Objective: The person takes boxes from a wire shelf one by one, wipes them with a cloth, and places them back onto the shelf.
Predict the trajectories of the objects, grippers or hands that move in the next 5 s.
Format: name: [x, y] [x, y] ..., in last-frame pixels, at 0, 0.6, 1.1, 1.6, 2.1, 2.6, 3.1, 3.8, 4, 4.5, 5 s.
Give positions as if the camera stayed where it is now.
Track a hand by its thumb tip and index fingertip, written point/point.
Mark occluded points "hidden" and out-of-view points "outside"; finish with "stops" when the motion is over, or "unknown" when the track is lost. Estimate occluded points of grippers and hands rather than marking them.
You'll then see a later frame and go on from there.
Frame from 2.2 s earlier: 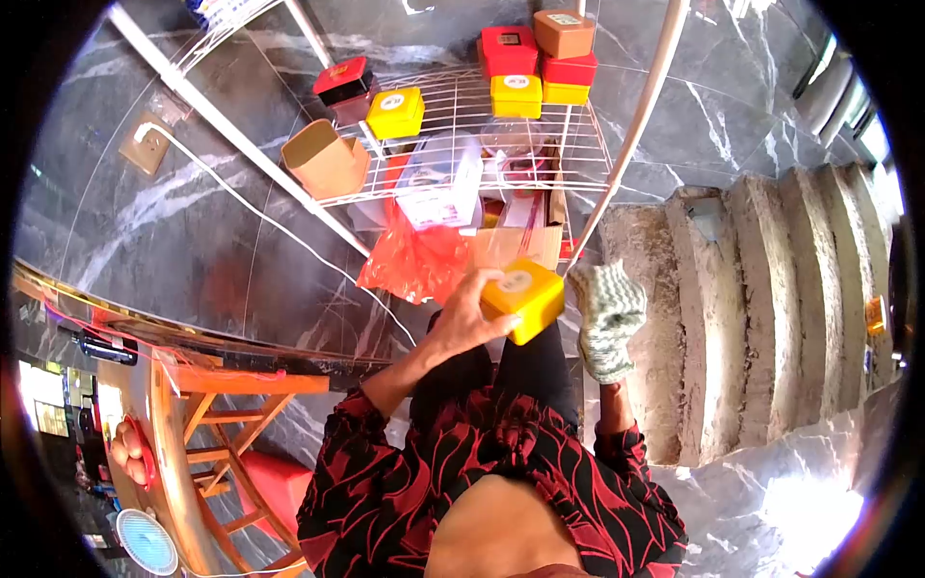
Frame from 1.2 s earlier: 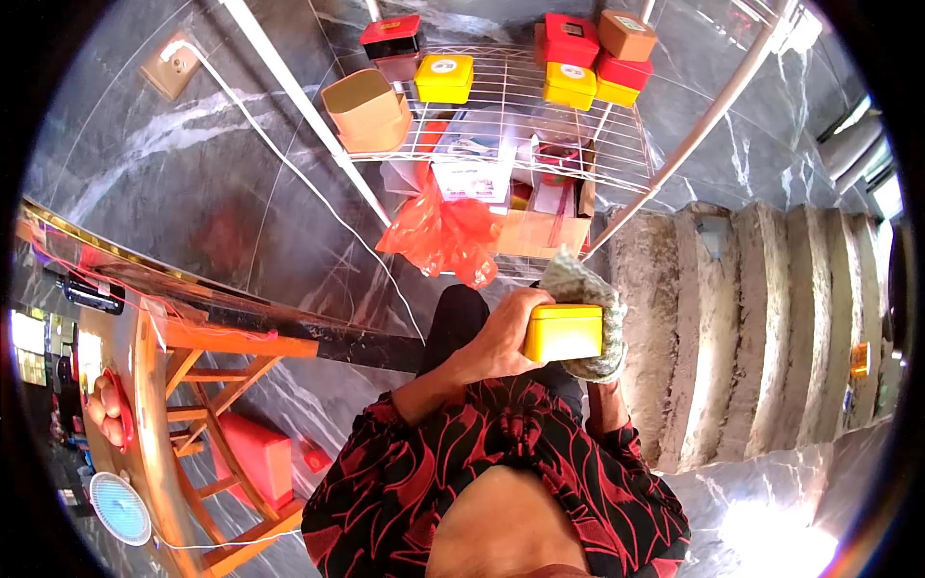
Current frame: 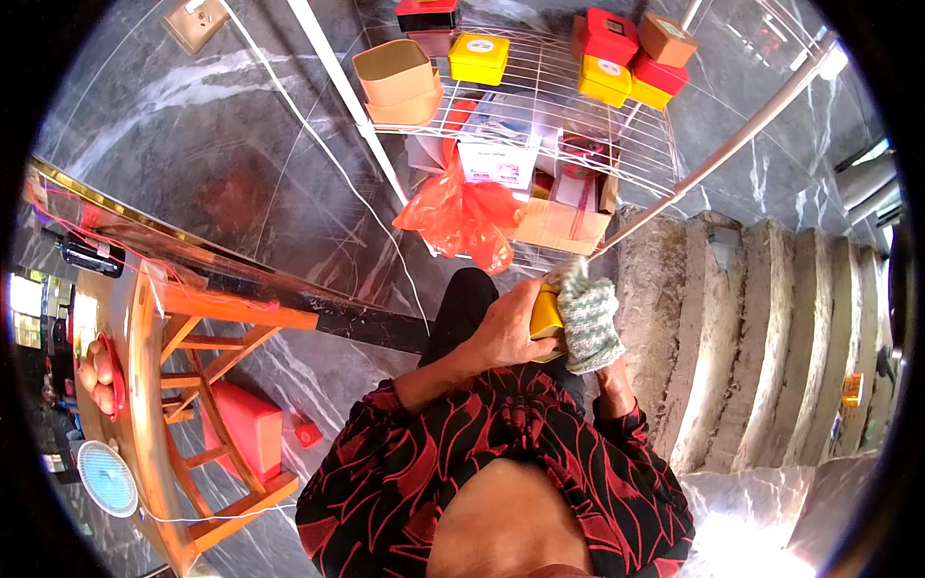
yellow square tin with round white label: [546, 314] [549, 330] [544, 300] [543, 309] [526, 286] [525, 323] [510, 286] [526, 327] [525, 314] [513, 288] [526, 309]
green and white knitted cloth: [587, 318] [590, 315] [588, 326] [591, 313] [562, 338] [580, 318] [557, 333] [578, 316] [576, 320] [561, 330] [584, 313]
left hand: [554, 338]/[544, 282] [554, 349]/[546, 281] [545, 306]/[526, 256] [553, 321]/[535, 268] [516, 279]/[493, 247] [529, 315]/[528, 276] [493, 273]/[479, 244] [528, 312]/[529, 285] [520, 302]/[516, 274] [495, 275]/[483, 250] [530, 309]/[523, 252]
right hand: [581, 294]/[577, 268] [568, 298]/[560, 272] [583, 280]/[575, 264] [573, 291]/[575, 273] [539, 307]/[555, 280] [538, 291]/[548, 262] [538, 297]/[540, 281] [564, 274]/[542, 275] [566, 270]/[546, 269] [535, 301]/[546, 289] [567, 279]/[583, 247]

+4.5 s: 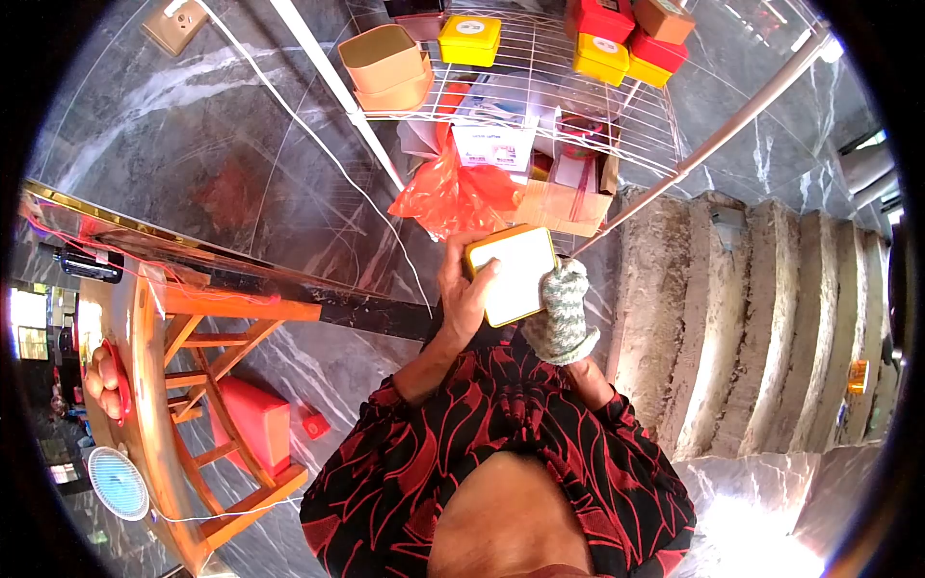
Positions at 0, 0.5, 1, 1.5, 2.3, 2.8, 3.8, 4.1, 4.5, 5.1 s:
yellow square tin with round white label: [512, 275] [525, 296] [514, 270] [530, 279] [518, 273] [516, 287] [528, 258] [508, 283] [533, 292] [518, 254]
green and white knitted cloth: [562, 316] [585, 299] [562, 317] [575, 308] [568, 315] [583, 303] [553, 323] [578, 307] [588, 305] [556, 316]
left hand: [491, 262]/[478, 236] [529, 296]/[520, 236] [496, 263]/[482, 221] [520, 272]/[509, 228] [504, 267]/[486, 226] [508, 294]/[499, 246] [510, 261]/[486, 220] [501, 270]/[486, 214] [528, 296]/[516, 239] [511, 265]/[473, 223]
right hand: [535, 287]/[546, 274] [567, 263]/[582, 230] [566, 284]/[572, 268] [548, 276]/[555, 261] [528, 296]/[548, 272] [556, 278]/[557, 249] [519, 305]/[538, 292] [558, 284]/[549, 262] [574, 263]/[562, 254] [521, 308]/[532, 289]

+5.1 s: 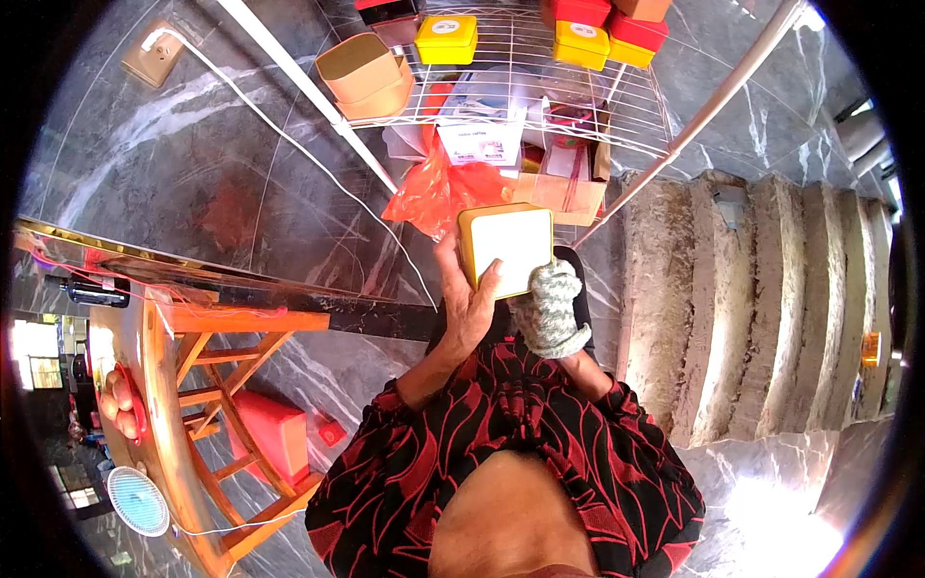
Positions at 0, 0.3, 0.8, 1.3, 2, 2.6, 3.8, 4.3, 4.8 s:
yellow square tin with round white label: [506, 250] [528, 274] [521, 270] [512, 267] [513, 282] [509, 250] [521, 276] [524, 288] [525, 325]
green and white knitted cloth: [552, 309] [580, 297] [574, 299] [579, 292] [577, 292] [545, 309] [572, 298] [584, 293] [576, 295]
left hand: [496, 261]/[456, 222] [527, 290]/[498, 239] [518, 283]/[488, 234] [473, 270]/[460, 220] [510, 296]/[496, 225] [498, 264]/[462, 210] [518, 285]/[492, 236] [492, 277]/[512, 252] [531, 316]/[526, 292]
right hand: [517, 303]/[525, 284] [543, 269]/[550, 255] [540, 261]/[556, 246] [545, 258]/[557, 249] [554, 266]/[543, 240] [517, 305]/[523, 293] [550, 275]/[547, 256] [561, 276]/[558, 257] [552, 285]/[550, 263]

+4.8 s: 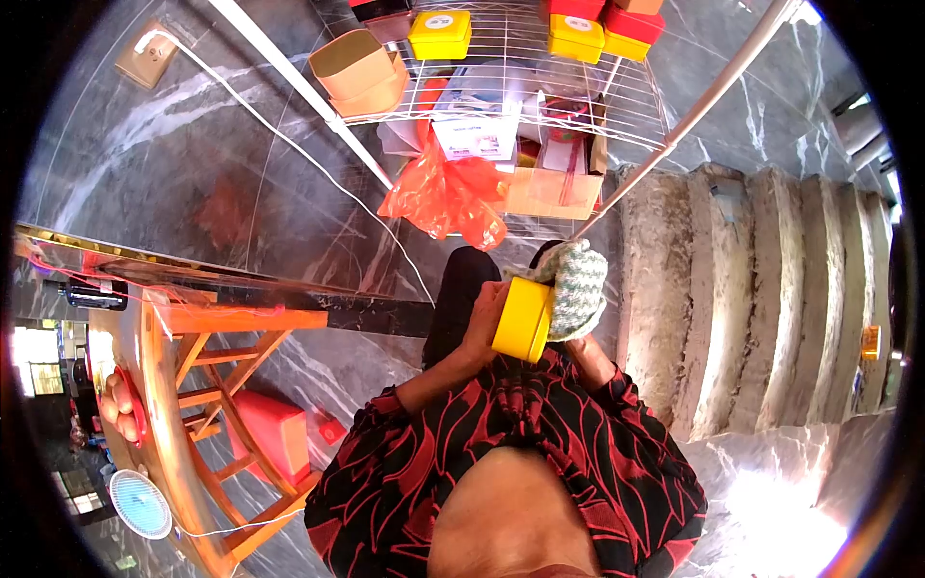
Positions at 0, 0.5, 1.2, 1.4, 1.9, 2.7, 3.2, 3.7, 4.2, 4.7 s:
yellow square tin with round white label: [523, 319] [523, 332] [501, 320] [507, 323] [497, 292] [507, 300] [483, 265] [515, 306] [490, 270] [509, 281]
green and white knitted cloth: [574, 289] [564, 284] [549, 320] [559, 304] [550, 303] [556, 298] [541, 313] [566, 293] [545, 305] [561, 292]
left hand: [528, 311]/[523, 287] [524, 325]/[534, 305] [507, 312]/[521, 299] [513, 317]/[525, 299] [484, 282]/[495, 263] [514, 311]/[498, 272] [476, 275]/[455, 243] [513, 318]/[505, 273] [475, 275]/[460, 245] [506, 289]/[486, 242]
right hand: [550, 279]/[546, 257] [555, 288]/[553, 263] [549, 293]/[548, 265] [542, 284]/[541, 258] [522, 280]/[525, 252] [531, 279]/[532, 252] [517, 311]/[521, 272] [550, 258]/[527, 246] [517, 280]/[529, 259] [525, 272]/[543, 236]

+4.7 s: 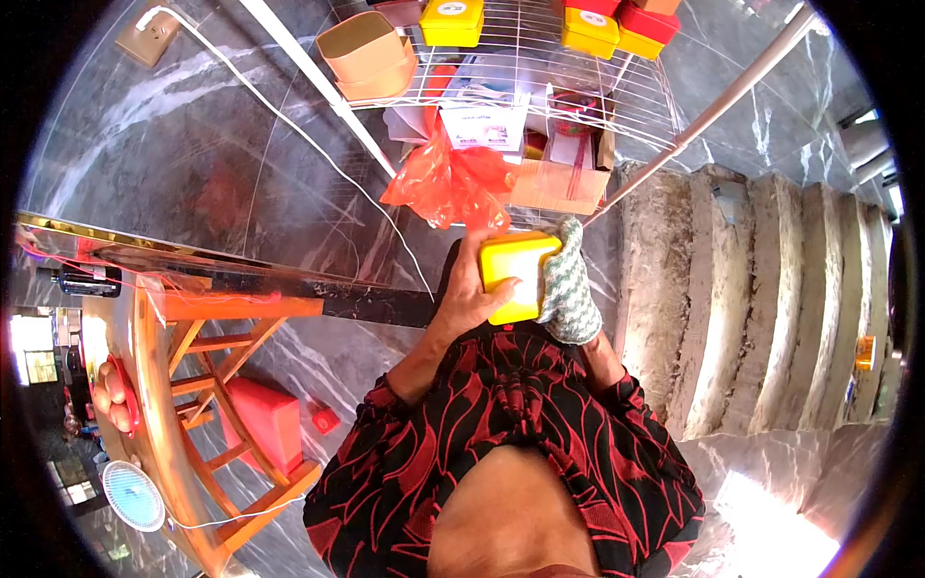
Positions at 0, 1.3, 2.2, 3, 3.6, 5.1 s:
yellow square tin with round white label: [517, 275] [526, 289] [525, 260] [514, 256] [530, 262] [526, 277]
green and white knitted cloth: [569, 288] [581, 285] [570, 290] [560, 307] [590, 278] [583, 268]
left hand: [515, 282]/[496, 233] [529, 302]/[515, 240] [523, 259]/[495, 221] [507, 250]/[482, 215] [516, 256]/[504, 226] [517, 269]/[521, 245]
right hand: [534, 265]/[553, 230] [545, 262]/[544, 233] [544, 271]/[543, 267] [512, 285]/[541, 238] [547, 252]/[544, 223] [552, 236]/[549, 222]

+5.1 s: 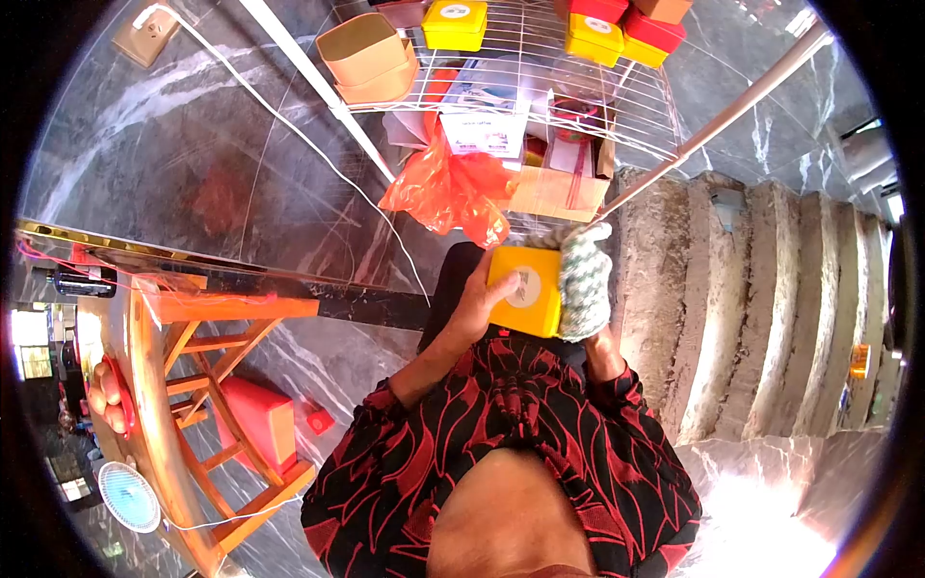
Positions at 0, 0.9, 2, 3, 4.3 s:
yellow square tin with round white label: [525, 289] [511, 308] [503, 180] outside outside
green and white knitted cloth: [582, 282] [557, 286] [641, 127] [633, 123] [637, 121]
left hand: [516, 281]/[520, 256] [528, 308]/[509, 267] [452, 167]/[464, 159] outside outside
right hand: [553, 250]/[550, 235] [523, 294]/[518, 258] [630, 120]/[631, 113] [614, 107]/[614, 99] [616, 108]/[619, 105]

